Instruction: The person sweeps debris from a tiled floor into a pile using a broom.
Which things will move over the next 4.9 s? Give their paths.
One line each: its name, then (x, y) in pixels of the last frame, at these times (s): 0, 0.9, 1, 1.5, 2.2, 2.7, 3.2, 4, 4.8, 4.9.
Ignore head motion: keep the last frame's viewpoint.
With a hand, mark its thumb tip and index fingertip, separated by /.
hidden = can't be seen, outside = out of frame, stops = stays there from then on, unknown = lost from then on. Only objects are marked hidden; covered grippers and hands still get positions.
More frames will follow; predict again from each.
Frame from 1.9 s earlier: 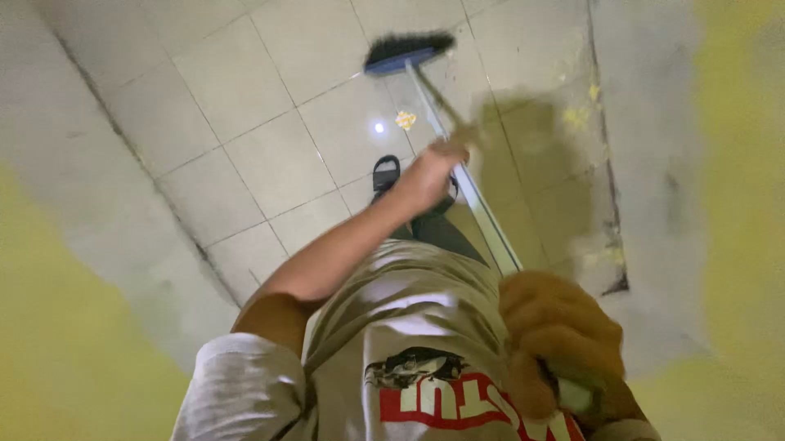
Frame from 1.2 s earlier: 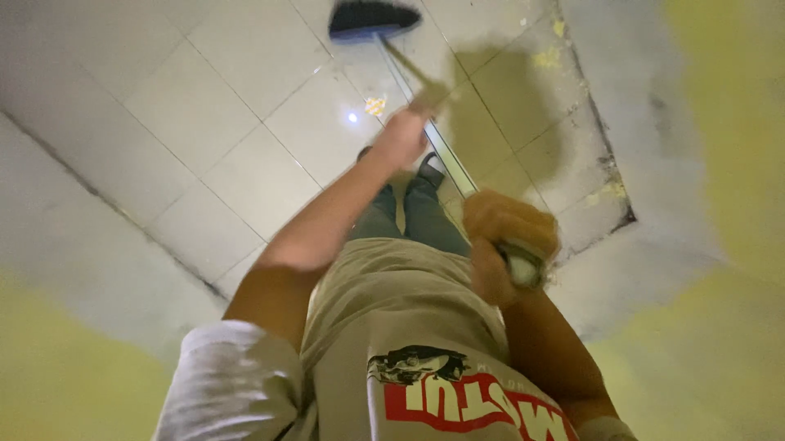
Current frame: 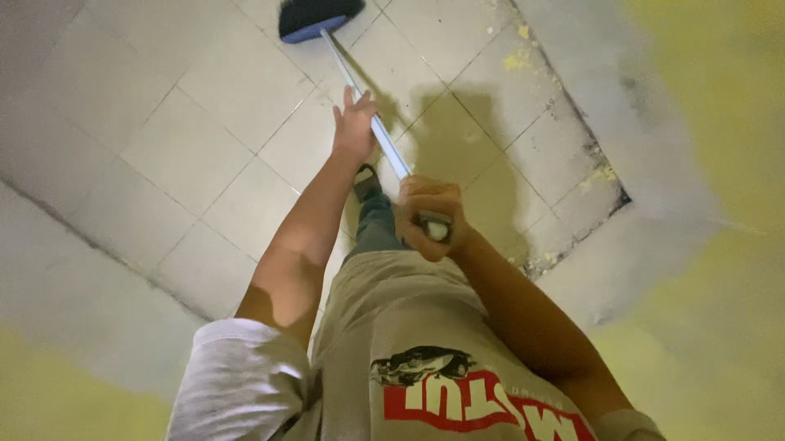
broom with black bristles and blue head: (358, 98) (489, 281) (490, 282) (429, 208) (477, 287) (480, 307) (420, 219) (472, 338) (384, 252) (371, 235)
left hand: (371, 129)/(379, 112) (475, 282)/(482, 274) (474, 278)/(484, 274) (402, 175)/(416, 161) (465, 309)/(481, 300) (471, 300)/(487, 294) (405, 218)/(413, 210) (468, 322)/(471, 314) (391, 244)/(414, 223) (382, 234)/(402, 210)
right hand: (410, 223)/(416, 224) outside outside (450, 310)/(460, 304) outside outside (469, 345)/(478, 343) outside outside (408, 432)/outside

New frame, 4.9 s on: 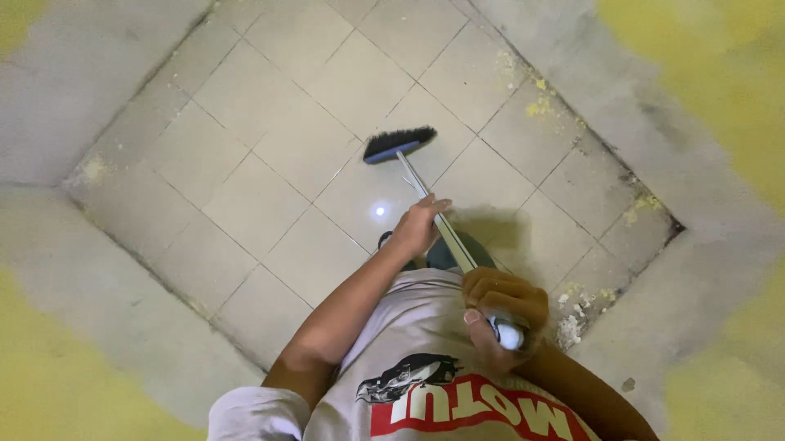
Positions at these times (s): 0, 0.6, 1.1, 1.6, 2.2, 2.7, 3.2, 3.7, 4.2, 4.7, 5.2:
broom with black bristles and blue head: (426, 196) (411, 77) outside outside outside outside outside outside outside outside outside
left hand: (432, 227)/(449, 202) (422, 131)/(436, 113) outside outside outside outside outside outside outside outside outside
right hand: (473, 314)/(485, 320) (436, 140)/(443, 150) outside outside outside outside outside outside outside outside outside

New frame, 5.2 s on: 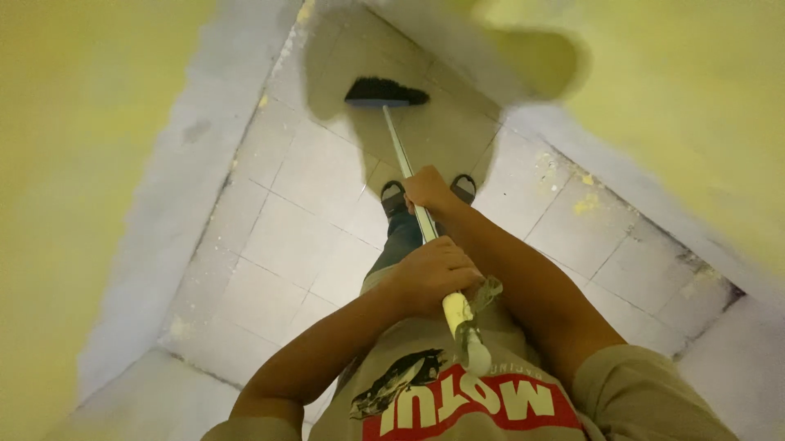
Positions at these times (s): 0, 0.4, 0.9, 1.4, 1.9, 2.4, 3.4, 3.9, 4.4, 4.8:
broom with black bristles and blue head: (407, 172) (409, 136) (448, 174) (478, 135) (468, 128) (430, 94) (425, 124) (407, 134) (454, 205) (442, 152)
left hand: (469, 300)/(475, 288) (469, 242)/(469, 231) (524, 283)/(528, 278) (455, 108)/(486, 111) (471, 114)/(473, 100) (446, 110)/(438, 90) (426, 136)/(427, 125) (403, 129)/(413, 124) (445, 204)/(457, 196) (434, 153)/(439, 138)
right hand: (406, 183)/(412, 196) (401, 133)/(406, 147) (446, 170)/(451, 185) (582, 160)/(483, 146) (556, 154)/(504, 177) (512, 157)/(467, 163) (473, 252)/(466, 243) (437, 235)/(442, 225) (498, 350)/(506, 334) (497, 282)/(489, 284)

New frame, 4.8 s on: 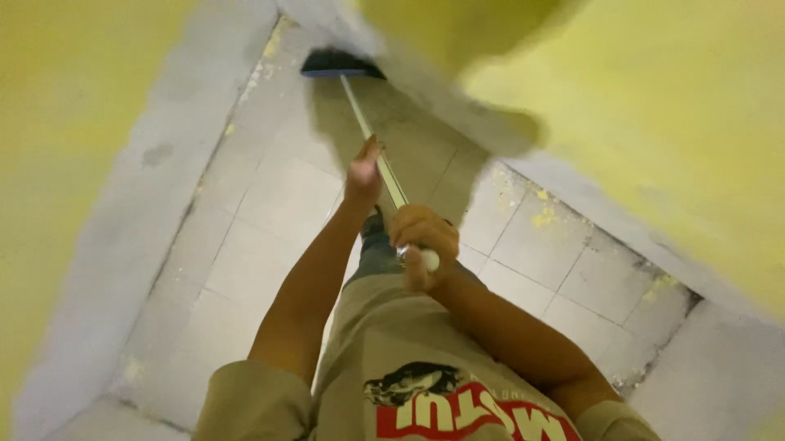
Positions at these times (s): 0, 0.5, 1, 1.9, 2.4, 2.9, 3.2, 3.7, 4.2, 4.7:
broom with black bristles and blue head: (372, 143) (404, 149) (453, 193) (447, 183) (440, 157) (488, 213) (475, 197) (419, 172) (432, 253) (416, 220)
left hand: (377, 157)/(380, 142) (400, 163)/(410, 150) (437, 212)/(451, 197) (437, 212)/(450, 205) (426, 179)/(438, 172) (473, 240)/(486, 233) (464, 204)/(470, 197) (426, 186)/(430, 178) (442, 250)/(449, 244) (435, 215)/(443, 194)
right hand: (410, 244)/(406, 248) (465, 214)/(468, 212) (551, 306)/(555, 297) (536, 300)/(541, 293) (506, 261)/(512, 255) (611, 353)/(606, 347) (575, 357)/(571, 338) (504, 267)/(489, 270) (526, 377)/(515, 380) (492, 353)/(480, 349)

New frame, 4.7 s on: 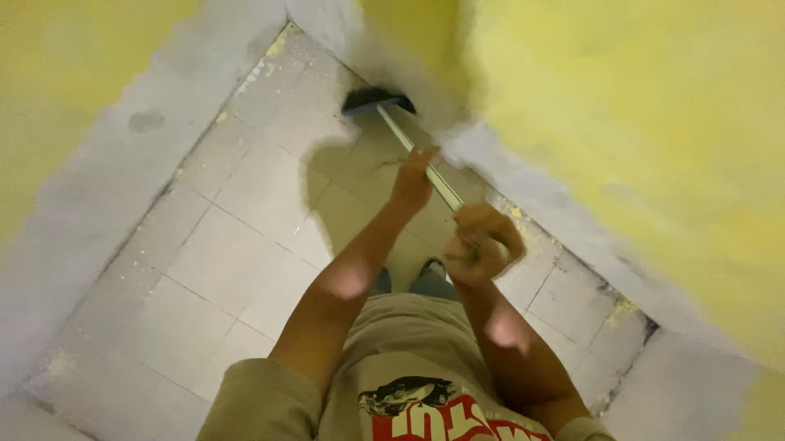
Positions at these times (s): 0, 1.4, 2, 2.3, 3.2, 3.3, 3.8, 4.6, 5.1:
broom with black bristles and blue head: (415, 153) (452, 208) (474, 244) (480, 223) (512, 269) (514, 264) (428, 198) (520, 320) (485, 253)
left hand: (426, 178)/(436, 156) (438, 221)/(448, 202) (464, 257)/(474, 245) (467, 239)/(470, 222) (483, 285)/(497, 270) (489, 280)/(501, 264) (418, 210)/(424, 198) (491, 322)/(505, 309) (459, 252)/(465, 242)
right hand: (486, 238)/(474, 241) (512, 320)/(509, 320) (579, 363)/(567, 354) (587, 352)/(571, 342) (638, 386)/(624, 378) (651, 393)/(638, 386) (477, 287)/(477, 281) outside (564, 380)/(571, 382)

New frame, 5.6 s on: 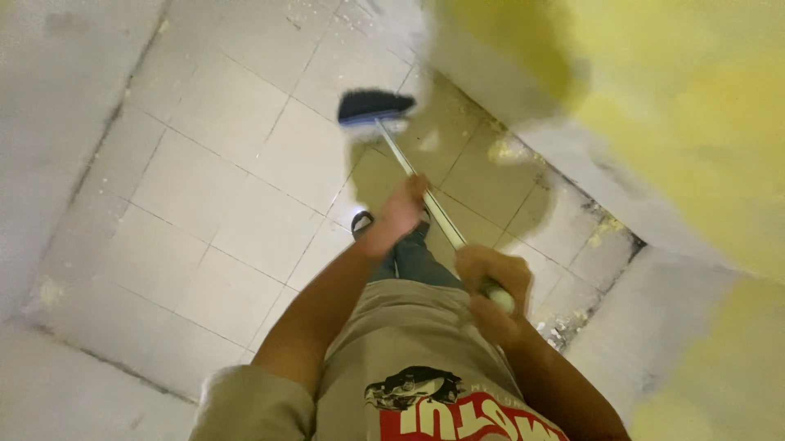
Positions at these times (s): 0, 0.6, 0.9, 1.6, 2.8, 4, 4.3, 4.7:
broom with black bristles and blue head: (415, 179) (403, 214) (375, 192) (486, 318) (479, 279) (508, 258) (503, 309) (501, 307)
left hand: (420, 194)/(426, 180) (421, 222)/(432, 212) (379, 196)/(393, 180) (470, 309)/(481, 289) (461, 269)/(474, 259) (482, 256)/(497, 242) (487, 309)/(498, 294) (482, 295)/(493, 278)
right hand: (479, 298)/(482, 289) (483, 380)/(491, 371) (406, 313)/(413, 308) outside (566, 394)/(571, 390) (581, 377)/(585, 370) outside/(582, 434) outside

